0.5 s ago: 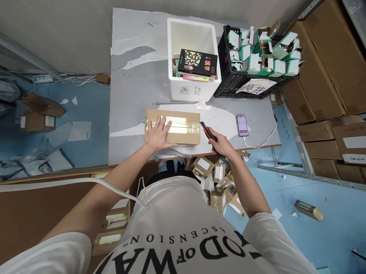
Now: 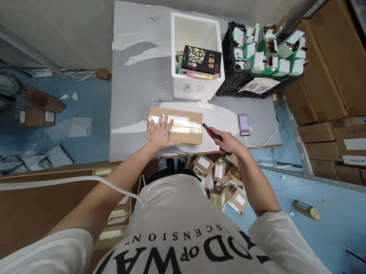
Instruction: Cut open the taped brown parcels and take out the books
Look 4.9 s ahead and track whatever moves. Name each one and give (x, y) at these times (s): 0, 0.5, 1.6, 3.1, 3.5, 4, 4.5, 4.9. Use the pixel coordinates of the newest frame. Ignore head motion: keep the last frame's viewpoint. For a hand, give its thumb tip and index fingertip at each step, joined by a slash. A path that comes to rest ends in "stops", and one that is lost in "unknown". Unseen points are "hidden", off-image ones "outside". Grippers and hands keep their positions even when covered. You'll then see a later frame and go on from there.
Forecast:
taped brown cardboard parcel: hidden hidden (175, 126) (173, 127) (172, 127) (174, 130) (177, 133) (178, 125)
red and black utility knife: (213, 134) (214, 143) hidden (208, 141) (208, 141) (208, 141) (208, 141) hidden
right hand: (215, 143)/(210, 129) (216, 150)/(212, 138) unknown

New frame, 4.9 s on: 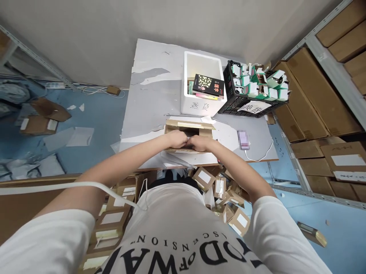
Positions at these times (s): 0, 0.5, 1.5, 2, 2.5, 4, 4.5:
taped brown cardboard parcel: (189, 135) (190, 137) (191, 138) (190, 137) (191, 137) (167, 131) (140, 115)
dark paperback book with Chinese title: hidden hidden (173, 140) (176, 139) (179, 138) (212, 133) (210, 125)
white foam wrapping sheet: (188, 141) (188, 141) (186, 141) (187, 140) (188, 138) (211, 152) (189, 146)
left hand: (184, 144)/(182, 146) (185, 145)/(180, 134) (179, 152)/(162, 129) (180, 152)/(162, 130) (182, 150)/(162, 130) (173, 148)/(173, 148) (145, 136)/(144, 133)
right hand: (194, 148)/(189, 149) (206, 139)/(209, 132) (188, 139)/(192, 139) unknown

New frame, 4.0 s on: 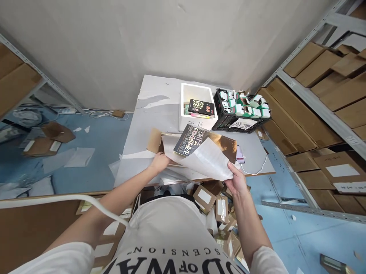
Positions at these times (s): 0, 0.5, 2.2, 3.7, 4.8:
taped brown cardboard parcel: (166, 145) (144, 132) (145, 137) stops
dark paperback book with Chinese title: (205, 145) (202, 138) (169, 154) (191, 148) (202, 157)
white foam wrapping sheet: (203, 160) (184, 157) hidden (176, 184) (176, 184)
left hand: (172, 162)/(171, 161) (147, 151)/(145, 149) (164, 158)/(161, 156) (181, 166)/(187, 163) (182, 165)/(176, 159)
right hand: (227, 163)/(227, 158) (219, 154)/(221, 147) (191, 150)/(187, 149) (212, 127)/(209, 127) (212, 130)/(207, 127)

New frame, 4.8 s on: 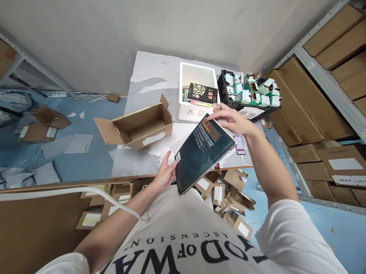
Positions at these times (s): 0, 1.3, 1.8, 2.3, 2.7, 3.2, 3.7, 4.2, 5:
taped brown cardboard parcel: (141, 127) (141, 127) (141, 127) (141, 124) (148, 129) (184, 142) (185, 145) (184, 148) (184, 141)
dark paperback book with Chinese title: (201, 152) (192, 131) (200, 87) stops
left hand: (178, 162)/(173, 153) (167, 153)/(173, 152) (142, 155)/(137, 156) (141, 144)/(139, 143) (138, 152)/(134, 149) (162, 151)/(161, 147) (166, 165)/(164, 158) (173, 155)/(162, 144) (172, 146)/(161, 138)
right hand: (214, 125)/(208, 121) (209, 109)/(210, 109) (218, 85)/(218, 84) (175, 132)/(175, 123) (187, 140)/(187, 132) (207, 150)/(206, 146) (204, 163)/(203, 158) (207, 143)/(207, 148) (206, 137)/(206, 144)

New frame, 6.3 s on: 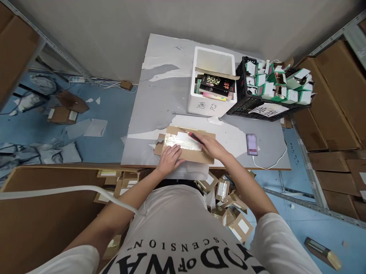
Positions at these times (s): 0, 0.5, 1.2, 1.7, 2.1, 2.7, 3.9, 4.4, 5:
taped brown cardboard parcel: (188, 145) (188, 145) (189, 146) (189, 145) (190, 145) (190, 145) (253, 227) hidden hidden
red and black utility knife: (196, 139) (182, 143) (194, 144) (226, 151) (234, 146) (228, 153) stops
left hand: (183, 160)/(184, 151) (184, 160)/(184, 151) (184, 161)/(184, 151) (184, 161)/(184, 152) (185, 161)/(185, 150) (179, 153)/(167, 136) (235, 210)/(238, 191) unknown
right hand: (202, 144)/(196, 133) (187, 145)/(175, 141) (204, 147)/(191, 144) (241, 156)/(223, 150) (235, 154)/(238, 146) (217, 163)/(215, 161) (258, 263)/(252, 250) (241, 261)/(237, 256) (220, 173)/(224, 167)

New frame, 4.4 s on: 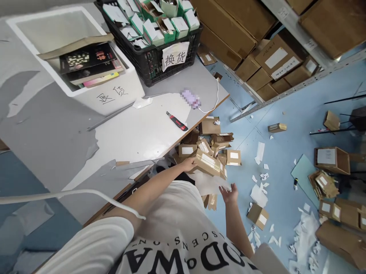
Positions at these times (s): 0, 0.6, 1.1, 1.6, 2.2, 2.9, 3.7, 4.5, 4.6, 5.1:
taped brown cardboard parcel: hidden hidden hidden (124, 211) (124, 211) (125, 212) (124, 223) (131, 235) (132, 235) (119, 260)
right hand: (233, 184)/(230, 183) (175, 146)/(178, 137) (105, 174)/(102, 164) (73, 251)/(69, 241) outside (114, 231)/(105, 231) (97, 251)/(98, 240) (112, 237)/(124, 233) (113, 236)/(124, 233) (86, 273)/(105, 265)

